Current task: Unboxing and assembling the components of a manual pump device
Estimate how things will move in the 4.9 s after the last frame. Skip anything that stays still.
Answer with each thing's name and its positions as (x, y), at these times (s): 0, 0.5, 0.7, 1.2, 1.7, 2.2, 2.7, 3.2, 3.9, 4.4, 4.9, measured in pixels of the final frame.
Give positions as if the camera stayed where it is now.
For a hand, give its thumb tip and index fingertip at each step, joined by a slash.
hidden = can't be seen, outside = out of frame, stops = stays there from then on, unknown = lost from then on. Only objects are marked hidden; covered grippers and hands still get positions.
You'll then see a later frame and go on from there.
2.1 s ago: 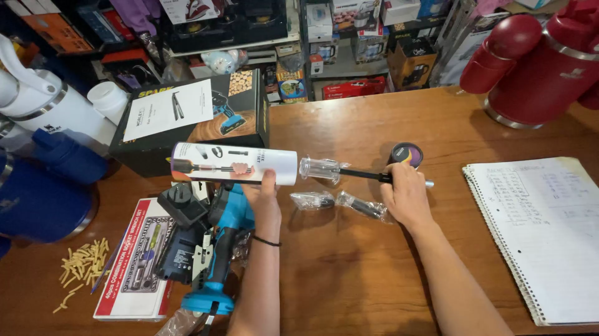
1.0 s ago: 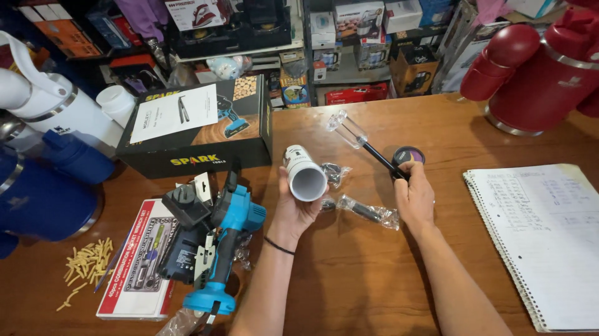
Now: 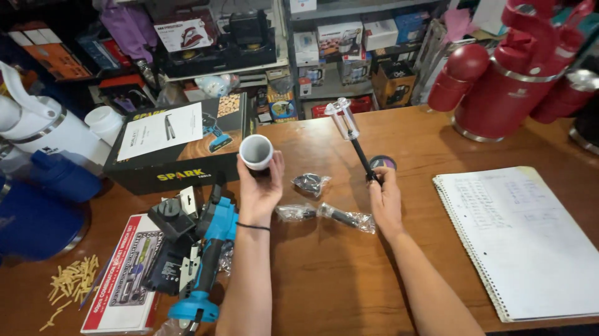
white printed cardboard tube: (257, 157) (258, 144) stops
black hand pump with clear head: (358, 148) (363, 143) (348, 148) (325, 160) (326, 157) (336, 171) (336, 176) (334, 168) (331, 169) (334, 178) (332, 176)
left hand: (241, 151)/(273, 154) (247, 153)/(274, 159) (296, 167)/(297, 164) (332, 126)/(322, 115) (331, 108)/(326, 98) (344, 140)/(340, 130) (344, 152)/(342, 140) (349, 139)/(348, 132) (345, 140)/(341, 129) (341, 159)/(339, 150) (341, 153)/(338, 143)
right hand: (375, 182)/(373, 172) (376, 181)/(373, 170) (363, 182)/(355, 174) (339, 196)/(336, 182) (336, 198)/(330, 196) (338, 197)/(331, 195) (337, 198)/(332, 196) (336, 199)/(333, 195) stops

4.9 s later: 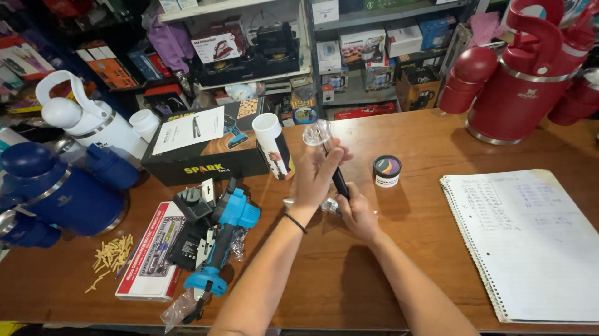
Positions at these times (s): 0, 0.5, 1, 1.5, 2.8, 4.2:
black hand pump with clear head: (337, 174) (343, 165) (336, 169) (338, 175) (332, 140) (344, 140)
left hand: (342, 150)/(340, 141) (314, 166)/(286, 135) (317, 170)/(318, 152) (331, 192)/(320, 175) (336, 185)/(336, 163) (328, 193)/(331, 173)
right hand: (339, 196)/(339, 193) (347, 187)/(345, 182) (358, 178)/(365, 165) (356, 171)/(358, 159) (320, 144)/(321, 122) (333, 139)/(337, 118)

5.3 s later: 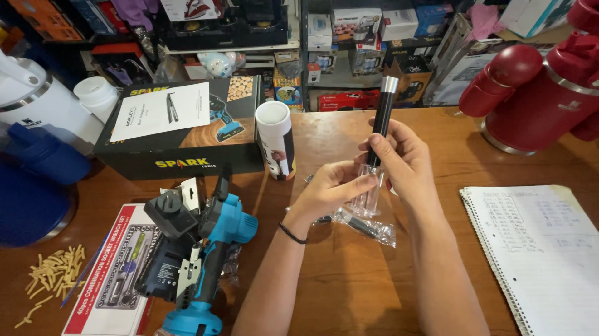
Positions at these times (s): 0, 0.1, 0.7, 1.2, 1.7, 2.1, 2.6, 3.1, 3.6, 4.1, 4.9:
black hand pump with clear head: (376, 149) (377, 149) (400, 141) (399, 140) (401, 140) (403, 139) (413, 141) (420, 144) (411, 149) (408, 148) (433, 144)
left hand: (374, 180)/(375, 183) (375, 180)/(377, 183) (383, 210)/(382, 159) (387, 204)/(396, 172) (375, 190)/(392, 165) (380, 181)/(386, 154) (385, 195)/(390, 159) (393, 218)/(393, 159) (389, 221)/(395, 161) (384, 235)/(392, 174) (387, 204)/(393, 160)
right hand: (373, 135)/(372, 123) (375, 134)/(373, 123) (409, 119)/(397, 114) (405, 121)/(395, 116) (408, 120)/(400, 115) (408, 121)/(401, 115) (420, 120)/(411, 112) (432, 124)/(431, 106) (412, 141)/(415, 116) (419, 133)/(413, 116) (463, 123)/(448, 112)

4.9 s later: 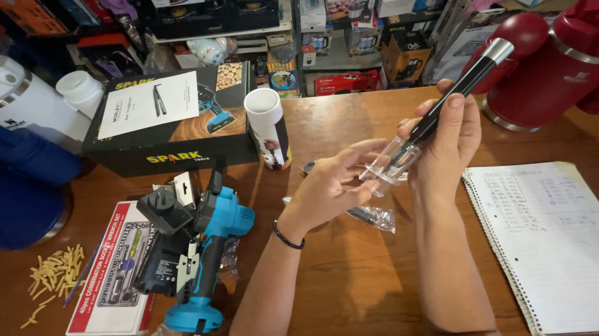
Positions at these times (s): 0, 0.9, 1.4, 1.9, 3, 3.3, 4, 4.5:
black hand pump with clear head: (428, 123) (428, 124) (410, 130) (406, 130) (350, 218) (354, 222) (354, 239) (347, 235)
bagged clear spout with black tip: hidden hidden hidden hidden (294, 185) (294, 185) (304, 188) (311, 178)
left hand: (380, 190)/(385, 143) (378, 183)/(387, 143) (387, 196)/(392, 164) (375, 188)/(378, 156) (309, 205)/(309, 201) (308, 206)/(302, 203) (308, 198)/(304, 183) (303, 170)/(312, 172)
right hand: (460, 98)/(444, 87) (458, 97)/(443, 85) (421, 112)/(415, 96) (430, 106)/(422, 94) (370, 235)/(368, 222) (378, 239)/(376, 227) (382, 247)/(382, 236) (318, 179)/(316, 164)

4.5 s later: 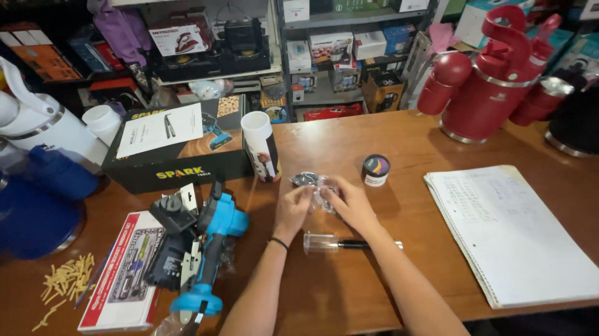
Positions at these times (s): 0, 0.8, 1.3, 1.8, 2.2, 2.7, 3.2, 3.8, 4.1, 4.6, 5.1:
bagged clear spout with black tip: (318, 193) (324, 184) (319, 183) (321, 184) (327, 183) (325, 180) (323, 181) (325, 182) stops
left hand: (311, 187)/(318, 189) (306, 184)/(307, 182) (299, 182)/(301, 185) (294, 179)/(297, 187) (295, 178)/(296, 186) (301, 179)/(302, 184) (304, 182)/(300, 187) (295, 180)/(301, 177) (295, 180)/(300, 183) (313, 191)/(306, 180) (314, 193)/(310, 183)
right hand: (324, 192)/(323, 181) (347, 179)/(341, 177) (341, 186)/(340, 179) (348, 179)/(345, 176) (354, 175)/(353, 173) stops

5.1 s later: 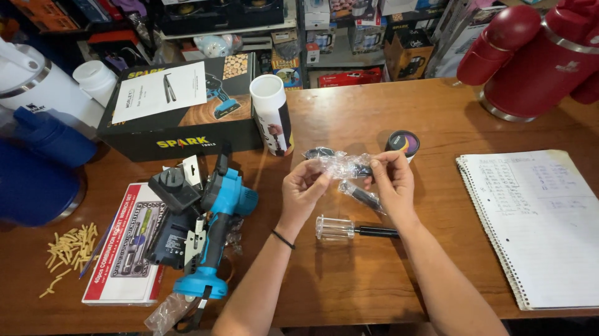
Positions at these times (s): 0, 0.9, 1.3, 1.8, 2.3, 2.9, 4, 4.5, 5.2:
bagged clear spout with black tip: (346, 167) (346, 163) (341, 166) (340, 165) (337, 172) (325, 161) (363, 157) (341, 173) (343, 183)
left hand: (329, 176)/(324, 165) (315, 164)/(317, 160) (305, 160)/(312, 164) (301, 159)/(306, 163) (303, 162)/(307, 166) (289, 159)/(294, 160) (336, 177)/(337, 182) (339, 179)/(345, 169) (344, 182)/(339, 178)
right hand: (374, 161)/(374, 158) (379, 158)/(379, 156) (374, 160)/(373, 157) (378, 159)/(376, 157) (370, 163)/(366, 164) (354, 176)/(360, 150) (369, 168)/(364, 174) (344, 194)/(350, 197) (347, 177)/(344, 177)

